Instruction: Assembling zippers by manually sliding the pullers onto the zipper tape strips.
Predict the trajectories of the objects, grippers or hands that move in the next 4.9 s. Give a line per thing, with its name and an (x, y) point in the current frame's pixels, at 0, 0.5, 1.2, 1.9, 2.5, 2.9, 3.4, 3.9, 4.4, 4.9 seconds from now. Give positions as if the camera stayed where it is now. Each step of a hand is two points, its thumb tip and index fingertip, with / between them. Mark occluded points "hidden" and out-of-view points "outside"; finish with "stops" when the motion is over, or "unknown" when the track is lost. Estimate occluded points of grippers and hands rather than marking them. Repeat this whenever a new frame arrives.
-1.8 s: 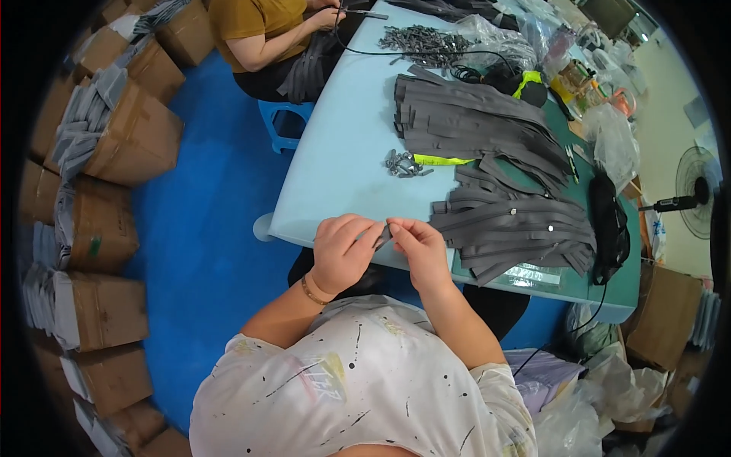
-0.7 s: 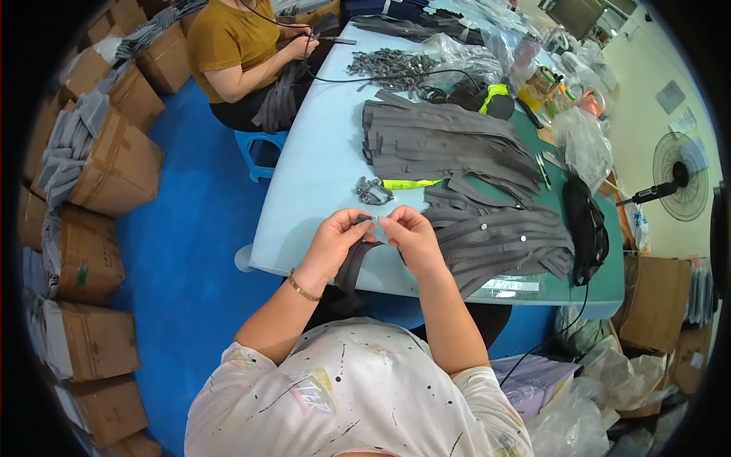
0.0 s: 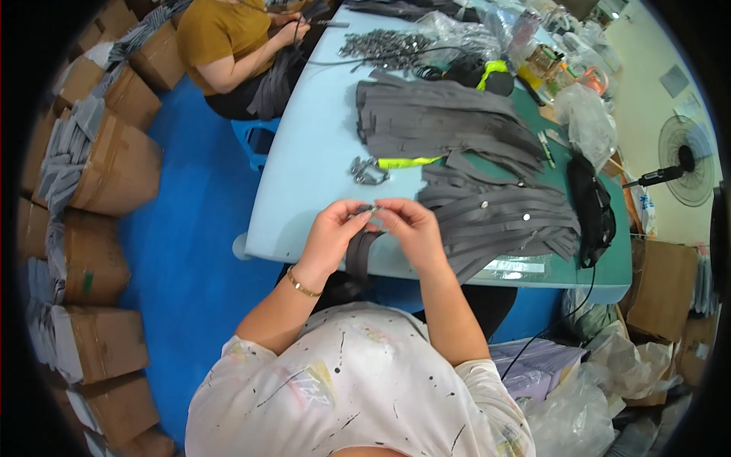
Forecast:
grey zipper tape strip: (358, 254) (360, 258) (362, 259) (366, 266) (367, 268) (370, 263) (368, 262) (369, 263) (379, 248) (384, 247)
metal zipper slider with puller: (373, 209) (383, 217) (385, 220) (391, 221) (392, 226) (387, 220) (388, 222) (389, 227) (396, 232) (398, 235)
left hand: (365, 215)/(369, 210) (372, 222)/(374, 212) (376, 221)/(377, 213) (378, 225)/(383, 220) (382, 231)/(388, 226) (378, 224)/(386, 221) (381, 228)/(382, 225) (380, 230)/(378, 226) (380, 240)/(385, 233) (381, 243)/(387, 237)
right hand: (382, 213)/(379, 204) (390, 215)/(384, 205) (391, 224)/(388, 213) (395, 221)/(394, 210) (397, 230)/(395, 221) (392, 229)/(392, 221) (395, 228)/(394, 218) (393, 231)/(392, 221) (400, 237)/(400, 227) (401, 246)/(404, 237)

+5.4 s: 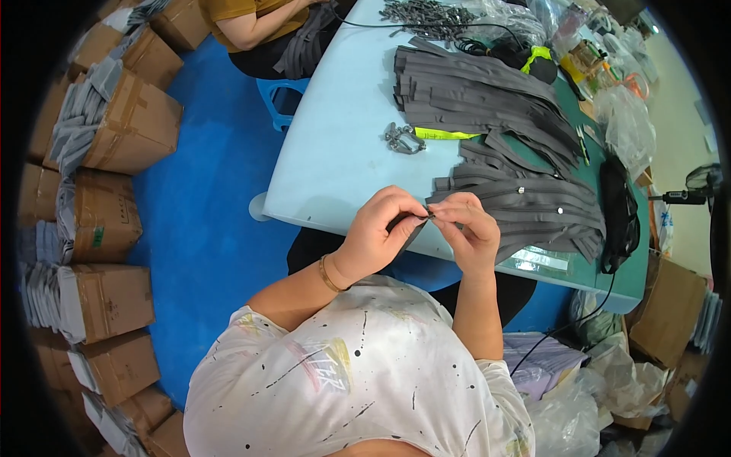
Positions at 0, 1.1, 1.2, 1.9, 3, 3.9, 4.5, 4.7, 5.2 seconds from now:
grey zipper tape strip: (412, 233) (386, 226) (386, 227) (379, 235) (394, 230) (391, 236) stops
metal zipper slider with puller: (431, 213) (399, 177) (399, 177) (403, 199) (410, 192) (413, 196) (411, 201) (416, 198) (409, 202)
left hand: (417, 220)/(419, 212) (391, 179)/(400, 165) (391, 181)/(400, 167) (396, 201)/(403, 189) (401, 201)/(405, 200) (406, 205)/(403, 212) (403, 208)/(404, 211) (403, 210)/(406, 210) (403, 216)/(408, 211)
right hand: (433, 223)/(436, 214) (413, 196)/(417, 179) (412, 195)/(417, 180) (409, 211)/(416, 197) (414, 205)/(415, 187) (418, 208)/(418, 190) (417, 210)/(418, 194) (417, 207)/(418, 193) (414, 208)/(417, 200)

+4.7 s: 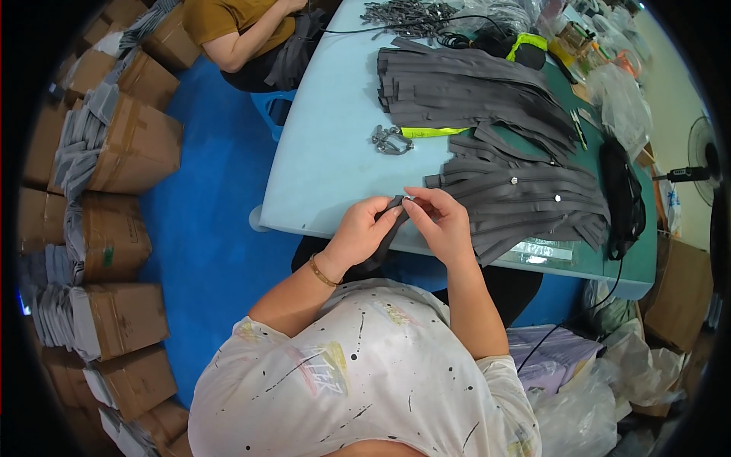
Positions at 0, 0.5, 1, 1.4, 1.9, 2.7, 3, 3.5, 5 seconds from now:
metal zipper slider with puller: (408, 198) (401, 202) (402, 206) (405, 204) (409, 197) (402, 195) (402, 194) (391, 184) (398, 199)
left hand: (397, 210)/(400, 211) (397, 216)/(402, 212) (396, 217)/(400, 215) (397, 218)/(402, 216) (397, 209)/(403, 206) (393, 203)/(395, 199) (396, 199)/(392, 177) (386, 192)/(389, 176) (387, 201)/(395, 191)

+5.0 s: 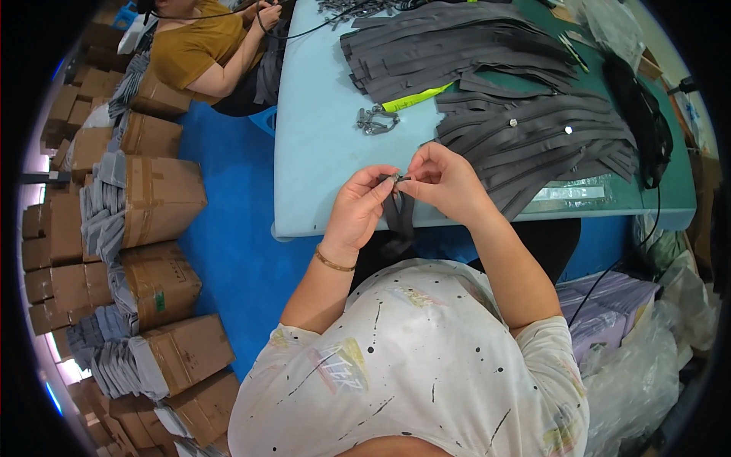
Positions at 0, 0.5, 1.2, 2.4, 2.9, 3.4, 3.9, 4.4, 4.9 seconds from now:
grey zipper tape strip: (399, 219) (400, 219) (403, 223) (406, 216) (411, 216) (414, 215) (404, 221) stops
metal zipper slider with puller: (396, 177) (382, 173) (389, 182) (405, 178) (414, 173) (416, 173) (415, 176) (416, 182) (419, 187)
left hand: (386, 182)/(391, 170) (371, 176)/(376, 164) (383, 187)/(385, 178) (399, 187)/(397, 171) (408, 190)/(414, 188) (413, 192)/(418, 192) (413, 191)/(416, 200) (413, 195)/(414, 202) (415, 201)/(420, 195)
right hand: (403, 188)/(413, 174) (395, 185)/(396, 179) (398, 191)/(401, 185) (413, 187)/(410, 166) (421, 184)/(413, 164) (422, 184)/(416, 166) (423, 187)/(416, 168) (424, 192)/(418, 176) (425, 193)/(425, 181)

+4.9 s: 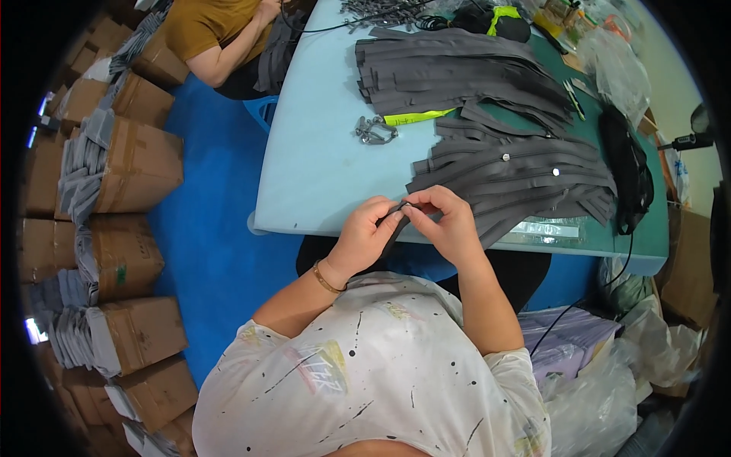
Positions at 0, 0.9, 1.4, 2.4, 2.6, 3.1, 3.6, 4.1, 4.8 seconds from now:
grey zipper tape strip: (393, 234) (446, 231) (538, 149) (584, 154) (584, 154) hidden hidden hidden hidden
bunch of grey zipper tapes: hidden hidden (483, 74) (486, 111) (420, 140) (338, 213) (348, 224) (337, 225) (337, 202)
left hand: (399, 216)/(403, 211) (452, 209)/(444, 213) (486, 91)/(486, 77) (461, 169)/(474, 143) (355, 142)/(376, 131) (352, 193)/(370, 179) (366, 214)/(379, 208) (361, 210)/(359, 197) (347, 172)/(354, 178)
right hand: (410, 210)/(412, 199) (525, 176)/(522, 182) (611, 171)/(620, 168) (514, 66)/(501, 60) (399, 162)/(374, 141) (387, 211)/(391, 184) (371, 206)/(366, 186) (374, 210)/(365, 194) (402, 139)/(400, 130)

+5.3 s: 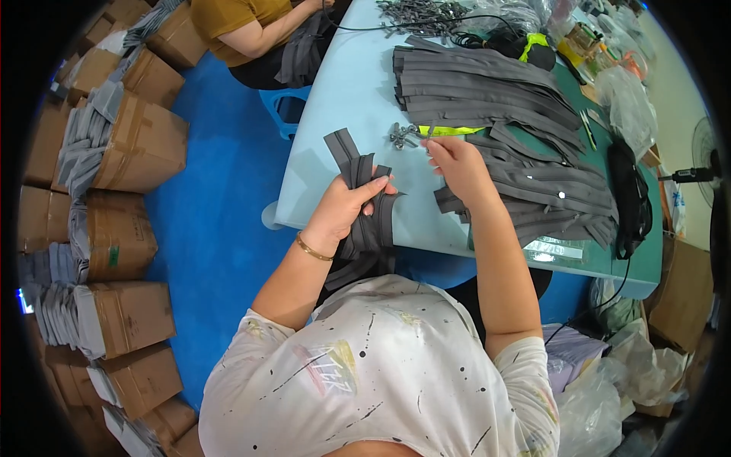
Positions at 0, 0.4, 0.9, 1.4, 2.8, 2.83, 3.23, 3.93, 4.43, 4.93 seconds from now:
metal zipper slider with puller: (428, 137) (424, 163) (417, 174) (403, 170) (398, 185) (398, 185) (394, 182) (396, 184) stops
left hand: (384, 178)/(388, 178) (399, 179)/(398, 174) (401, 185)/(401, 183) (396, 178)/(395, 173) (384, 186)/(392, 175) (384, 187)/(391, 176) (388, 189)/(388, 175) (388, 190)/(383, 187) (393, 192)/(387, 190) (395, 199)/(391, 197)
right hand: (431, 147)/(431, 144) (429, 163)/(418, 159) (426, 170)/(416, 168) (413, 173)/(406, 171) (404, 192)/(421, 188) (404, 194)/(420, 189) (401, 193)/(403, 173) (403, 193)/(397, 177) stops

